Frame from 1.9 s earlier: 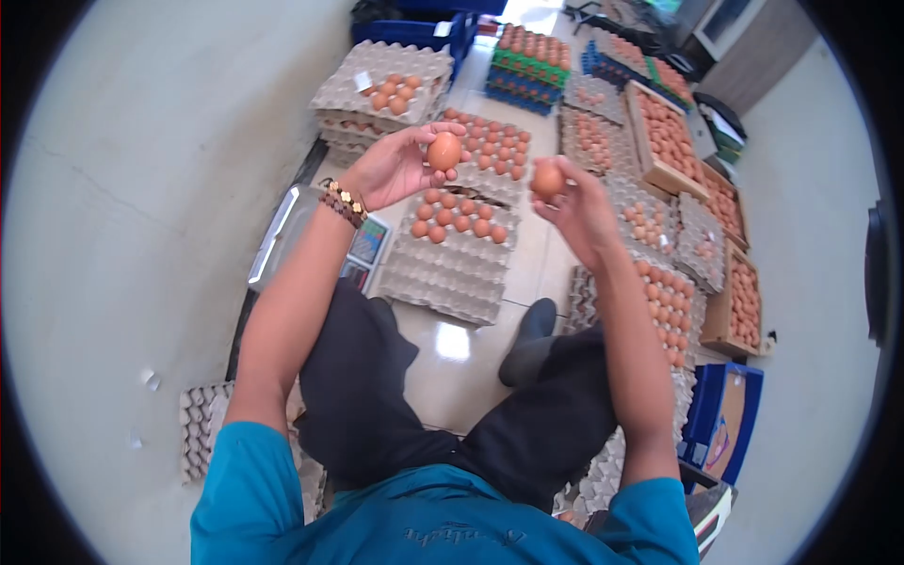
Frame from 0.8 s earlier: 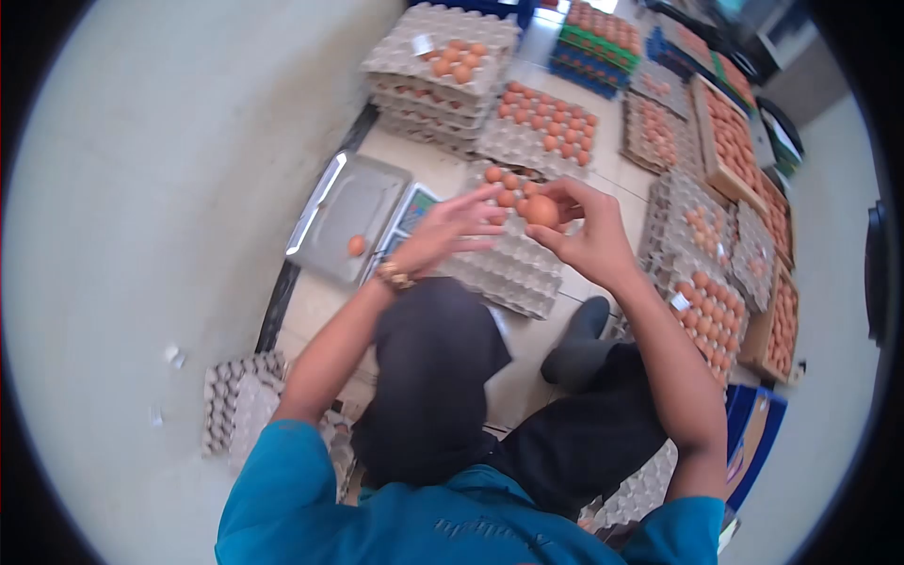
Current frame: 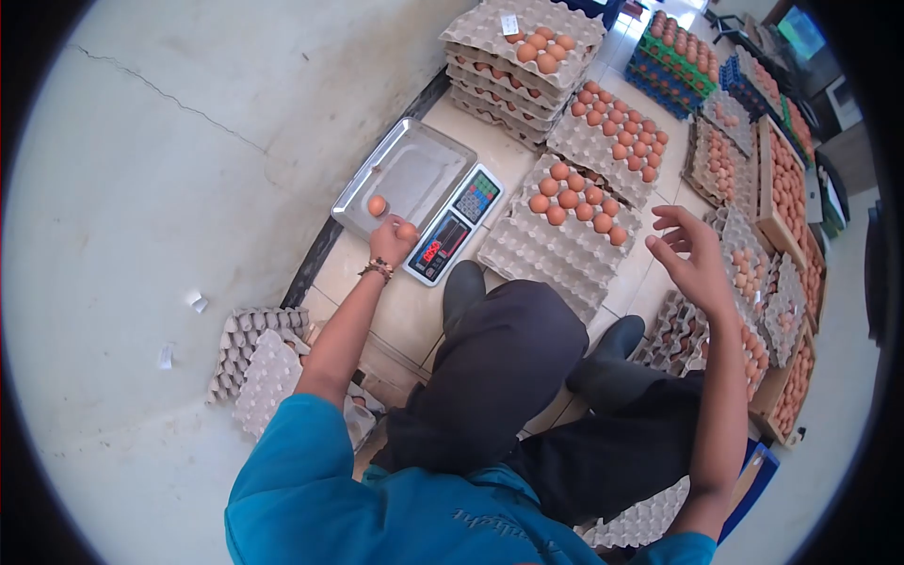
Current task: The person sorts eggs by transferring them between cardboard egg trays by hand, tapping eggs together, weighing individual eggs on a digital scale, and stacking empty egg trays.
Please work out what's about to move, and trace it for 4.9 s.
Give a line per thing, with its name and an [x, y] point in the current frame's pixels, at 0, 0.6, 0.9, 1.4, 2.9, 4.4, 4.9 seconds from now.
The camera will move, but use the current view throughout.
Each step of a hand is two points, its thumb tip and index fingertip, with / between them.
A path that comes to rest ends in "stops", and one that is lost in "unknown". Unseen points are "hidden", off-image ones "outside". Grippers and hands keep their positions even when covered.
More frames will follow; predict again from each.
brown egg: [376, 206] [365, 201] [352, 208] [254, 361] [262, 354] stops
brown egg: [404, 229] [408, 233] [408, 233] [408, 233] [527, 220] [274, 367] hidden
left hand: [417, 236]/[404, 221] [367, 198]/[362, 190] [356, 211]/[352, 208] [258, 362]/[243, 354] [526, 229]/[526, 203] [275, 379]/[264, 364] [306, 339]/[282, 322]
right hand: [652, 241]/[657, 214] [678, 238]/[679, 218] [675, 230]/[673, 212] [666, 235]/[663, 214] [658, 236]/[658, 218] [644, 228]/[644, 216] [649, 178]/[652, 168]

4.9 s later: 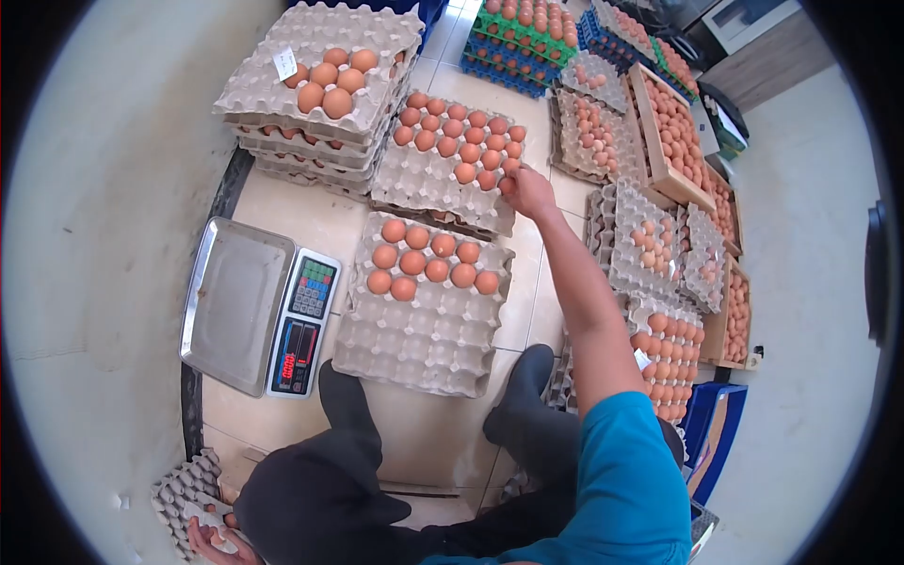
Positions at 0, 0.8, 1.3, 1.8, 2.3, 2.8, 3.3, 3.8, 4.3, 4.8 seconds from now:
brown egg: [486, 179] [489, 177] [363, 295] [206, 481] outside [235, 556] [234, 546] stops
brown egg: [507, 184] [451, 236] [393, 291] [317, 376] [383, 347] [432, 323] [467, 306] [449, 301] [432, 295] [432, 295]
brown egg: [465, 172] [465, 172] [465, 172] [465, 172] [465, 172] [465, 172] [465, 172] [465, 172] [463, 170] [490, 162]
left hand: [216, 526]/[189, 520] [220, 501]/[197, 490] [356, 328]/[350, 274] [204, 496]/[197, 460] outside [247, 563]/[226, 560] outside/[205, 563] [398, 444]/[414, 388] [433, 405]/[451, 353] [432, 414]/[445, 347]
right hand: [511, 194]/[512, 180] [490, 187]/[493, 180] [367, 299]/[376, 282] [328, 368]/[301, 339] [390, 326]/[387, 300] [423, 324]/[415, 309] [460, 313]/[470, 298] [459, 274]/[464, 261] [463, 173]/[473, 168] [494, 155]/[485, 158]

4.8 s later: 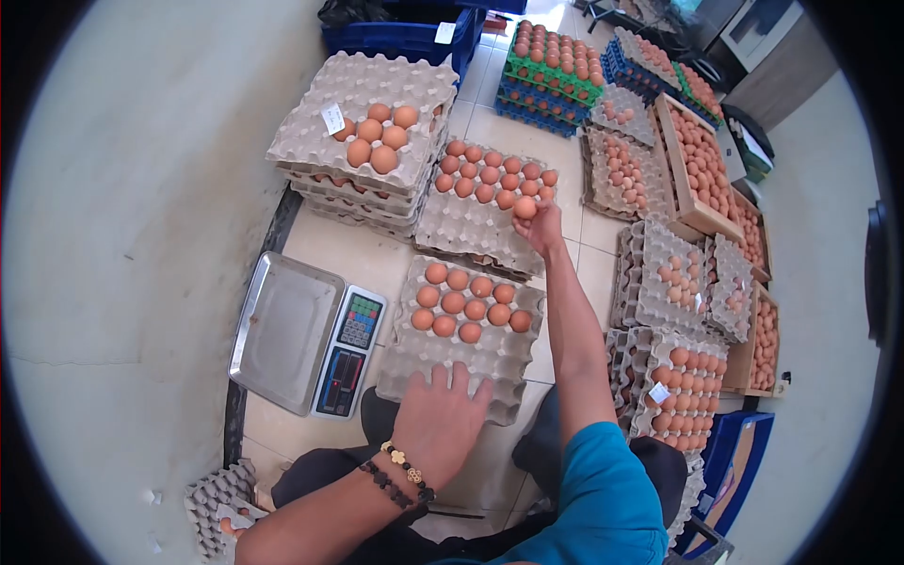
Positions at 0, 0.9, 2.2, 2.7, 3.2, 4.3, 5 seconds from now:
brown egg: [504, 199] [520, 272] [292, 347] hidden hidden outside outside
brown egg: [524, 208] [529, 296] [491, 337] stops
brown egg: [525, 205] [525, 205] [525, 205] [525, 205] [524, 204] [417, 390] [381, 514]
left hand: [464, 436]/[478, 380] [451, 412]/[459, 375] [312, 359]/[310, 346] [251, 548]/[250, 541] outside outside outside
right hand: [527, 202]/[519, 204] [530, 264]/[516, 263] [539, 277]/[531, 275] [541, 209]/[554, 211] [519, 205]/[535, 203] [432, 393]/[407, 373] [397, 546]/[370, 473]

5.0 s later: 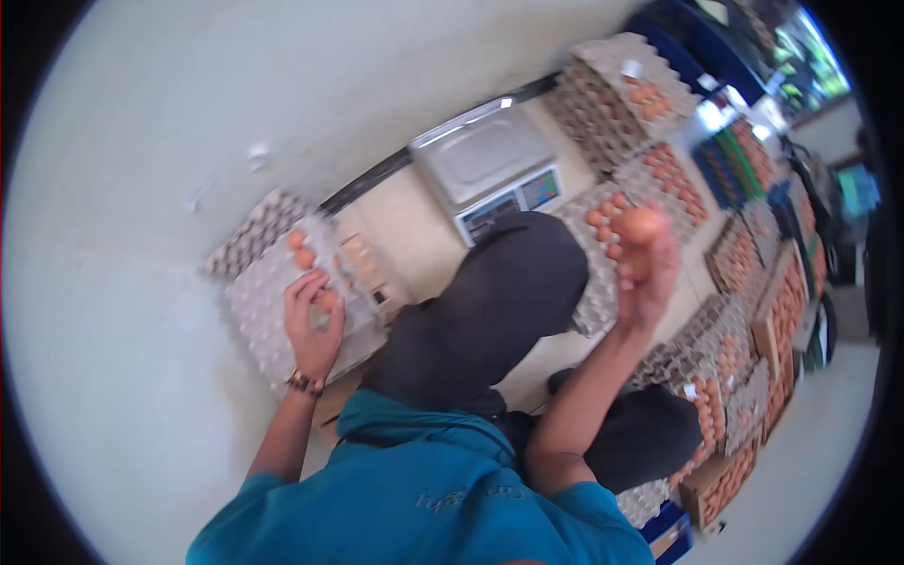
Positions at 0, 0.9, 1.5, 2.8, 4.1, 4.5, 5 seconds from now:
brown egg: hidden [415, 266] [576, 238] [604, 223] [648, 270] stops
brown egg: [638, 225] [324, 306] [340, 323] hidden hidden hidden hidden
left hand: [344, 304]/[329, 281] [318, 307]/[319, 288] [341, 323]/[330, 301] [616, 248]/[648, 194] [649, 241]/[659, 219] [653, 242]/[661, 219] [658, 237]/[669, 212]
right hand: [657, 236]/[641, 203] [447, 253]/[415, 226] [568, 248]/[584, 208] [635, 241]/[641, 207] [697, 221]/[701, 216] [702, 214]/[700, 217] [707, 208]/[699, 213]

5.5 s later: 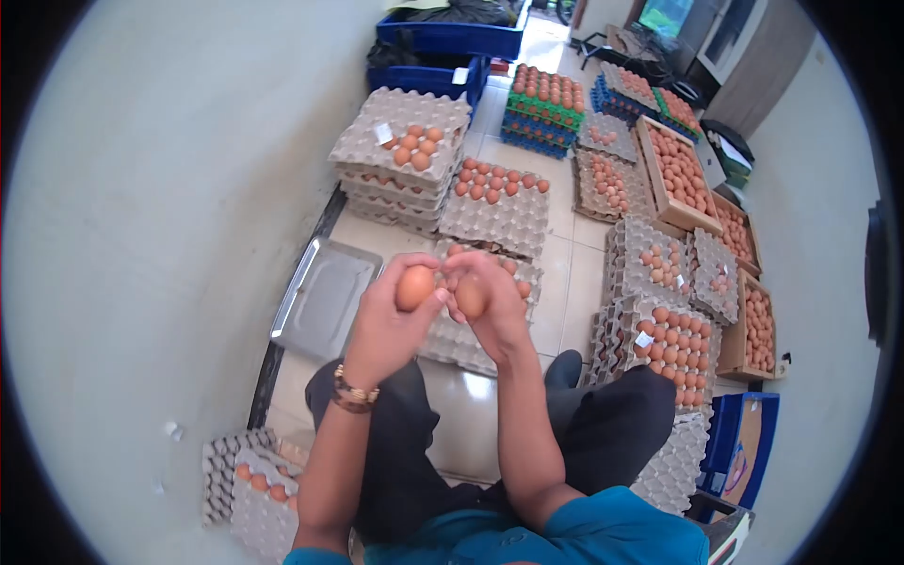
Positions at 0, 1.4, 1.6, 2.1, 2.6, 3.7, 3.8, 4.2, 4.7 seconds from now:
brown egg: [472, 294] [235, 498] [234, 486] stops
brown egg: [415, 287] [235, 517] [232, 503] [243, 502] [255, 501] hidden hidden hidden hidden
left hand: [437, 294]/[435, 266] [237, 498]/[236, 504] [237, 486]/[235, 492] [237, 500]/[233, 499] [243, 492]/[235, 488] [240, 481]/[233, 477] [237, 469]/[226, 466] [229, 415]/[210, 408] [245, 416]/[229, 407]
right hand: [476, 264]/[450, 264] [401, 418]/[397, 405] [416, 405]/[412, 396] [451, 380]/[439, 381] [497, 355]/[481, 357] [493, 212]/[499, 199] [492, 203]/[495, 189] [498, 173]/[494, 174] [461, 169]/[469, 168]

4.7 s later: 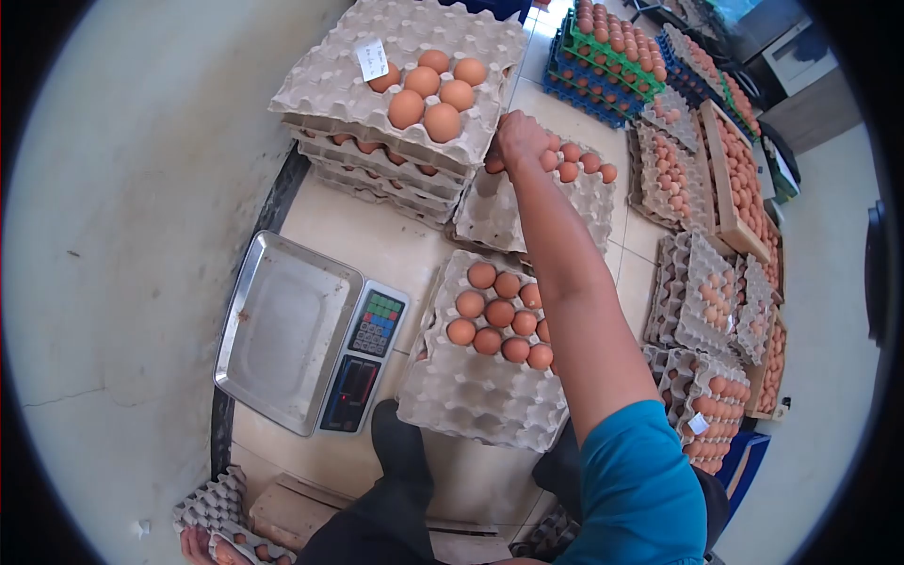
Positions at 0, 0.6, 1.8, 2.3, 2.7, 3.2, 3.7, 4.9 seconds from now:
brown egg: [523, 171] [554, 224] [453, 361] stops
brown egg: [553, 165] [553, 165] [553, 165] [553, 165] [553, 165] [547, 159] hidden [534, 387]
brown egg: [509, 123] [509, 123] [509, 123] [509, 123] [509, 123] [509, 123] [509, 123] [515, 374]
left hand: [208, 536]/[187, 530] [194, 519]/[170, 501] outside/[500, 547] [467, 461]/[401, 349] [520, 449]/[523, 370] [545, 477]/[533, 409] [544, 474]/[529, 406] [627, 525]/[641, 510]
right hand: [497, 130]/[509, 130] [567, 224]/[555, 222] [476, 397]/[486, 381] [562, 247]/[561, 239] [529, 243]/[528, 229] [549, 157]/[549, 149] [539, 114]/[537, 116] [508, 384]/[527, 365]

